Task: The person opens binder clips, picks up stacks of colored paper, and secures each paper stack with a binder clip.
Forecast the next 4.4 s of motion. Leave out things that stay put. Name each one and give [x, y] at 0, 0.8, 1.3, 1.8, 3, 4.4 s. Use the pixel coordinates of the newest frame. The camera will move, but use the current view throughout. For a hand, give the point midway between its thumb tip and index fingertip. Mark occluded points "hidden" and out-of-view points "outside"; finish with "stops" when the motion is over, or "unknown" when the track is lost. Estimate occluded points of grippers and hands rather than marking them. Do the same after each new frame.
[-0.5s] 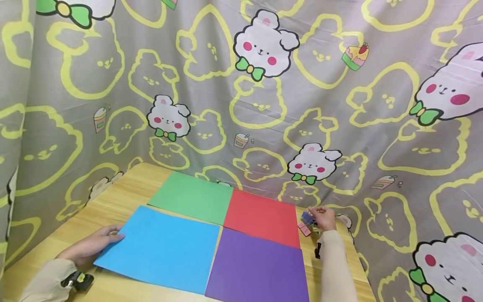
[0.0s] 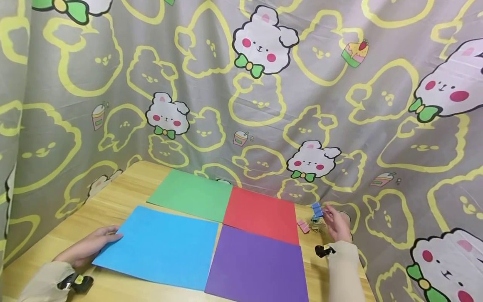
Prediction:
blue paper stack: [161, 245] [163, 244] [162, 244] [155, 242] [204, 198] [220, 207]
blue binder clip: [317, 210] [327, 225] [321, 225] [322, 223] [315, 219] [295, 217]
left hand: [118, 232] [120, 231] [118, 234] [107, 234] [159, 192] [180, 198]
right hand: [327, 205] [341, 227] [335, 225] [334, 225] [323, 219] [306, 218]

